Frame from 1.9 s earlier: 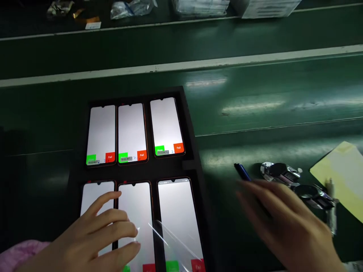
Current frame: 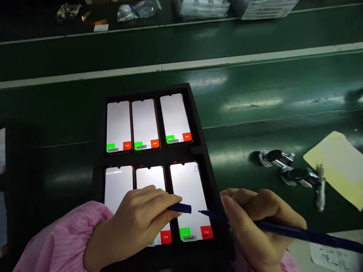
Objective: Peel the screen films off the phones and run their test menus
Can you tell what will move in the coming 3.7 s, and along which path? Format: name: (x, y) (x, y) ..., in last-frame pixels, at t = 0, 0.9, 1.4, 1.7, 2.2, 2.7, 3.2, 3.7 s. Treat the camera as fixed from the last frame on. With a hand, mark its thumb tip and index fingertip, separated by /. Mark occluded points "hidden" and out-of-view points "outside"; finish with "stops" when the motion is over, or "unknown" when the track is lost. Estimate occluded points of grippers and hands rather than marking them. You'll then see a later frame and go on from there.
left hand: (178, 209)/(184, 201) (198, 165)/(194, 164) (224, 210)/(213, 189) (218, 201)/(214, 184) (215, 185)/(203, 168) (212, 184)/(203, 166) (212, 183)/(202, 163) (243, 175)/(206, 184)

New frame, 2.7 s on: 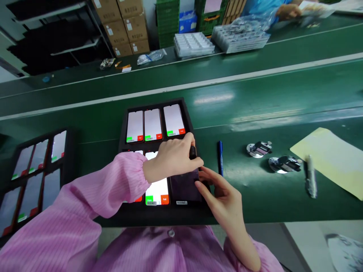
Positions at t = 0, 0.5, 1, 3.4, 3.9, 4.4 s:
white and clear pen: (310, 176) (310, 176) (310, 176) outside (294, 188) (218, 208)
yellow sticker sheet: (330, 159) (330, 159) (330, 159) (337, 155) (312, 157) (268, 159)
left hand: (196, 156)/(191, 146) (197, 157)/(191, 145) (202, 135)/(189, 151) (148, 168)/(150, 165) (139, 179)/(143, 180) (147, 202)/(152, 200)
right hand: (197, 180)/(198, 167) (198, 179)/(196, 170) (182, 170)/(197, 141) (349, 144)/(358, 162) unknown

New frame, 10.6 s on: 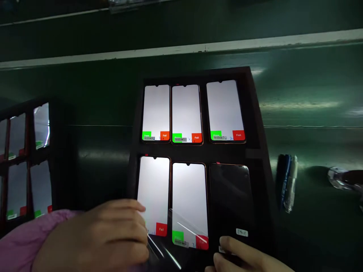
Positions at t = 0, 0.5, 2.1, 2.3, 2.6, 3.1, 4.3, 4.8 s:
clear screen film: (176, 238) (189, 206) stops
clear screen film: (154, 195) (154, 195) (134, 257) (135, 251) (137, 241) (143, 205) (151, 175) (149, 207)
left hand: (137, 244)/(148, 263) (144, 172)/(152, 165) outside (72, 258)/(95, 262) (74, 251)/outside (117, 179)/(122, 184) (135, 238)/(153, 224) (120, 263)/(135, 245)

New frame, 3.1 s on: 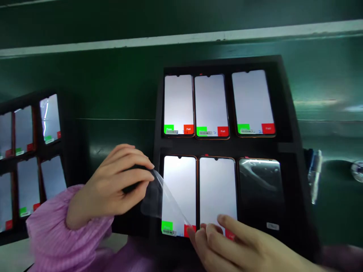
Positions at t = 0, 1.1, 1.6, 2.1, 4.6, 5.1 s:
black foam tray of phones: (218, 150) (218, 150) (218, 150) (215, 163) (223, 185) (223, 185)
clear screen film: (167, 202) (179, 174) (178, 207) stops
clear screen film: (253, 103) (253, 103) (253, 103) (253, 103) (259, 141) (268, 103)
left hand: (146, 176)/(153, 181) (165, 236)/(183, 222) (151, 262)/(166, 244) (140, 217)/(151, 179) (224, 125)/(238, 122) (200, 103)/(194, 104)
right hand: (205, 252)/(195, 243) (205, 174)/(210, 176) (230, 265)/(220, 235) (319, 220)/(285, 182) (329, 169)/(292, 173) (298, 84)/(303, 88)

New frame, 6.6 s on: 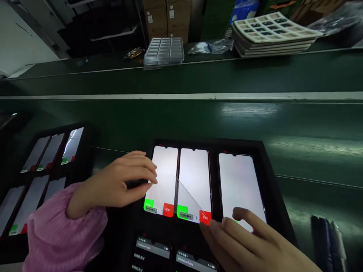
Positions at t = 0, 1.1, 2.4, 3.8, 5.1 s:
clear screen film: (179, 196) (192, 164) (198, 186) stops
clear screen film: (162, 180) (162, 180) (141, 193) (167, 142) (160, 179)
left hand: (149, 180)/(156, 186) (157, 149)/(159, 149) (116, 175)/(122, 178) (141, 144)/(152, 143) (131, 223)/(146, 206)
right hand: (224, 240)/(204, 238) (201, 155)/(202, 157) (169, 223)/(161, 219) (176, 145)/(182, 146) (242, 262)/(232, 234)

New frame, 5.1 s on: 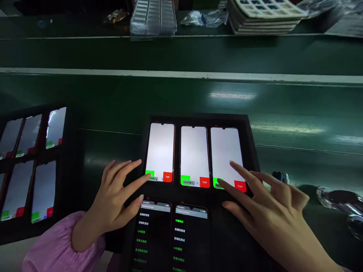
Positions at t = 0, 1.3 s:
left hand: (136, 192)/(149, 176) (143, 160)/(148, 142)
right hand: (230, 203)/(222, 187) (241, 145)/(227, 138)

